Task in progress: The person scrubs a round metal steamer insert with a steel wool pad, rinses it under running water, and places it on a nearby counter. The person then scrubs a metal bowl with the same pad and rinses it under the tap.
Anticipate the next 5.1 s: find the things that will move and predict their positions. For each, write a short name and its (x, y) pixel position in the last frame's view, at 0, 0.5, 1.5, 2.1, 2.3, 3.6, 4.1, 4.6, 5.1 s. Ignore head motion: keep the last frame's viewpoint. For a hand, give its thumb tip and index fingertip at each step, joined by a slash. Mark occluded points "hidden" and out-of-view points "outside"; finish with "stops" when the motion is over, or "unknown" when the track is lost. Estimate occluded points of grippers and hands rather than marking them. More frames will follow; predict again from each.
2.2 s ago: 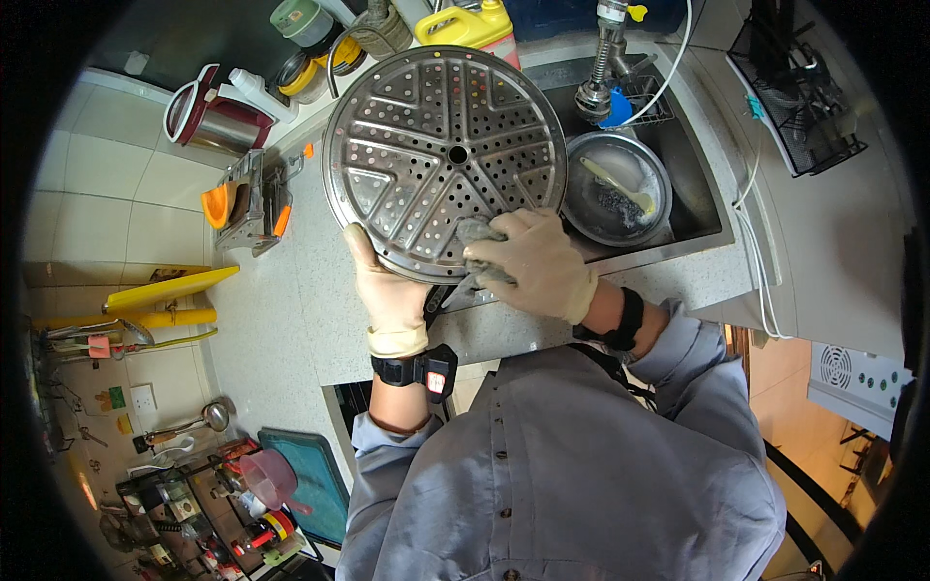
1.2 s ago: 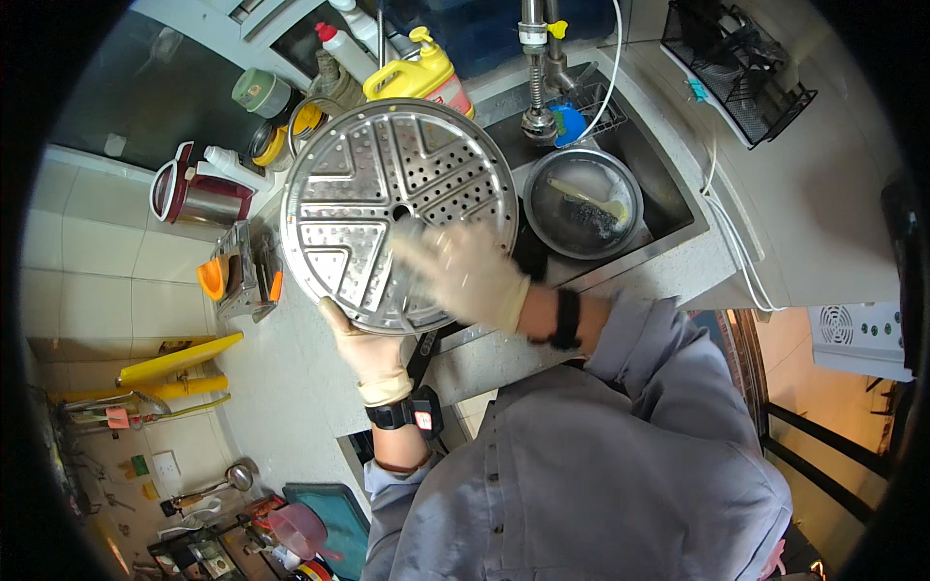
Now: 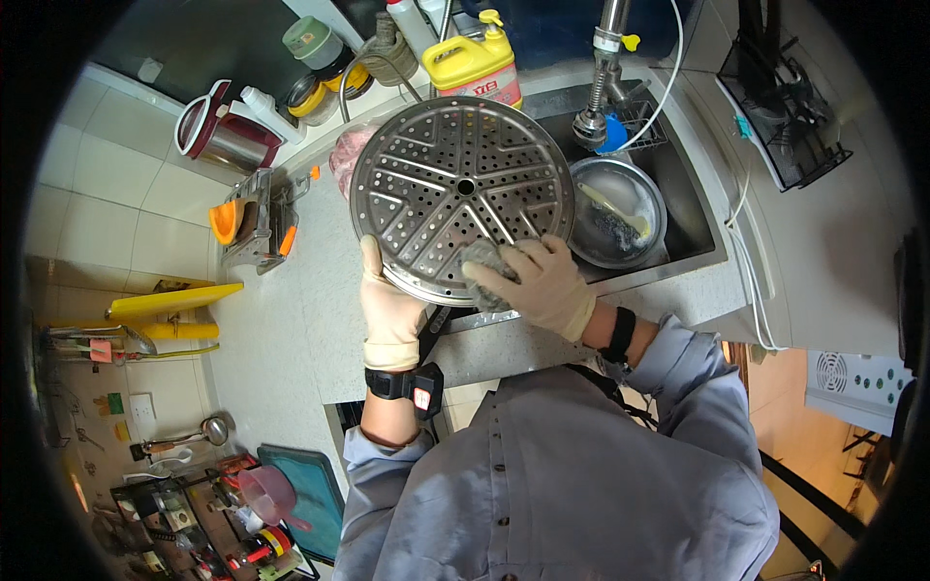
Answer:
round perforated metal steamer insert: (464, 196) (486, 197) (470, 208) (476, 224) (452, 189) (449, 210) (458, 232) (460, 251) (447, 287)
grey cleaning cloth: (487, 273) (577, 215) (401, 196) (478, 125) (396, 283) (479, 311) (471, 251) (444, 296) (667, 262)
left hand: (362, 239)/(407, 214) (419, 254)/(417, 238) (466, 311)/(466, 286) (465, 320)/(466, 284) (453, 296)/(445, 256) (372, 281)/(413, 253) (449, 333)/(429, 283) (429, 341)/(438, 310) (421, 370)/(433, 345)
right hand: (499, 292)/(470, 271) (575, 201)/(569, 179) (413, 235)/(385, 201) (470, 135)/(467, 93) (406, 306)/(370, 281) (489, 339)/(454, 325) (468, 276)/(446, 241) (437, 308)/(423, 279) (668, 254)/(677, 223)

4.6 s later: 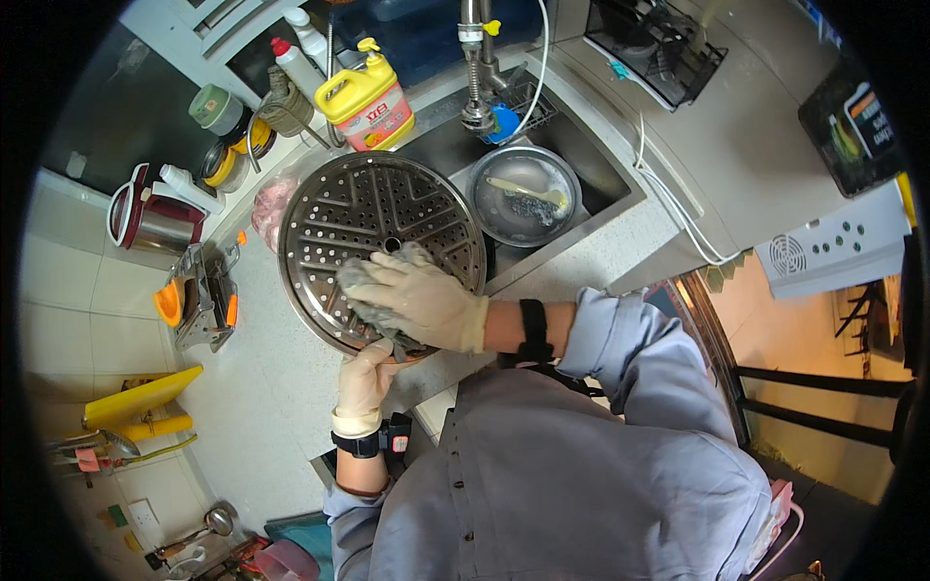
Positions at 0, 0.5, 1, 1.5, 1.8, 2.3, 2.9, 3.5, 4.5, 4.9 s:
round perforated metal steamer insert: (385, 250) (361, 311) (375, 439) outside outside hidden hidden hidden hidden hidden
grey cleaning cloth: (378, 286) (587, 200) hidden hidden hidden hidden hidden hidden hidden hidden
left hand: (380, 343)/(382, 314) (382, 375)/(386, 348) (424, 450)/(403, 411) outside outside outside outside outside stops
right hand: (376, 300)/(354, 275) (582, 195)/(581, 166) (515, 263)/(462, 242) (526, 531)/(541, 560) outside outside unknown

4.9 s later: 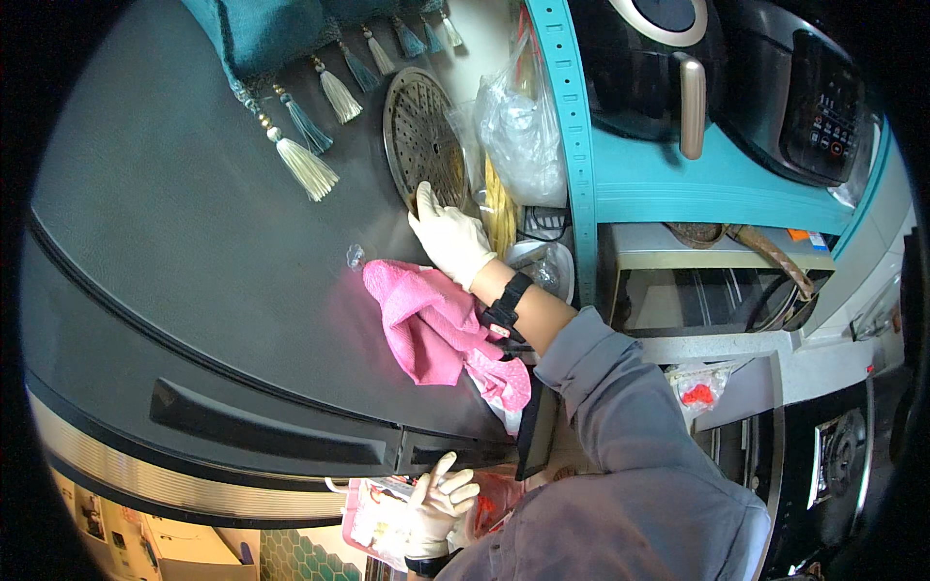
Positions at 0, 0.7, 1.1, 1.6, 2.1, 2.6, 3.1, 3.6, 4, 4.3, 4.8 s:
round perforated metal steamer insert: (424, 142) (466, 151) hidden hidden hidden hidden hidden hidden hidden hidden hidden
left hand: (421, 477)/(451, 457) (538, 433)/(572, 432) (702, 536)/(708, 531) unknown
right hand: (415, 221)/(427, 189) (675, 436)/(677, 419) outside outside outside unknown

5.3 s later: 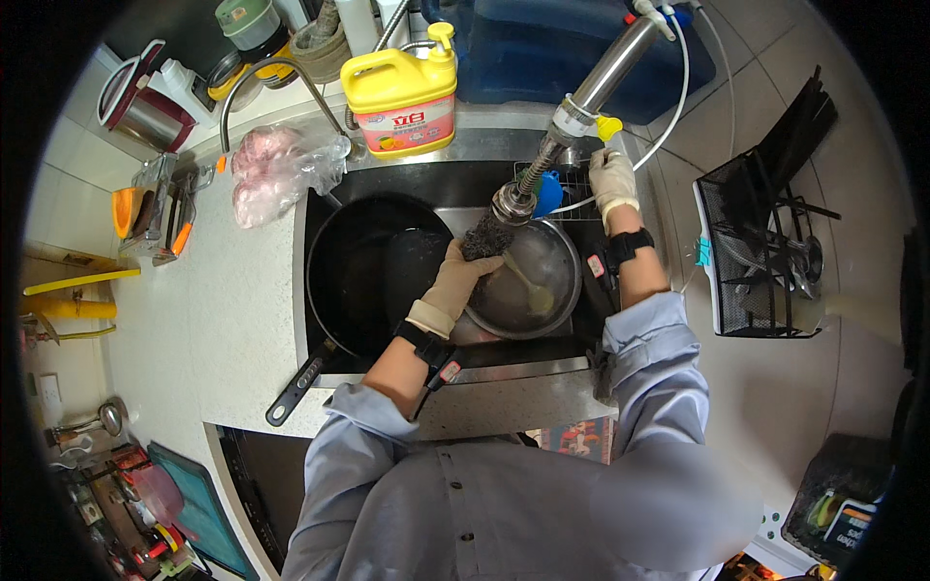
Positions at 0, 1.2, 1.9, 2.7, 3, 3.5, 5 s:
steel wool pad: (487, 240) (493, 242) (484, 236) (498, 261) (500, 247) (472, 280) (570, 178)
left hand: (500, 260)/(482, 238) (487, 267)/(476, 223) (472, 257)/(453, 226) (479, 270)/(469, 252) (498, 268)/(497, 245) (462, 292)/(477, 262) (380, 312)/(359, 270)
right hand: (593, 150)/(598, 154) (504, 248)/(510, 224) (491, 244)/(492, 216) (492, 284)/(510, 243) (506, 260)/(510, 222) (595, 160)/(590, 158) (574, 200)/(548, 171)

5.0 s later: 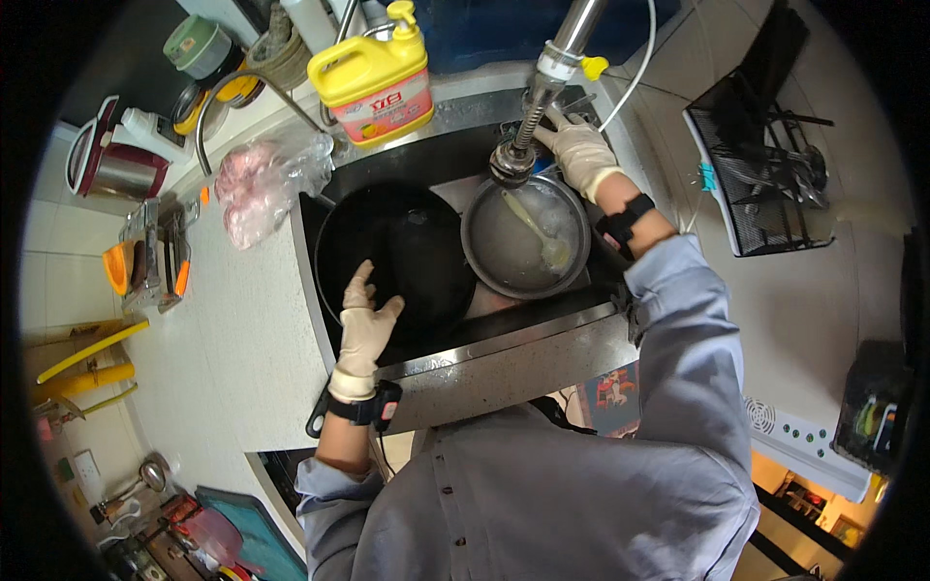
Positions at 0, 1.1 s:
pale yellow long-handled dish brush: (536, 231) (465, 232)
left hand: (397, 300)/(368, 263) (348, 392)/(327, 370)
right hand: (567, 150)/(535, 126) (491, 243)/(481, 226)

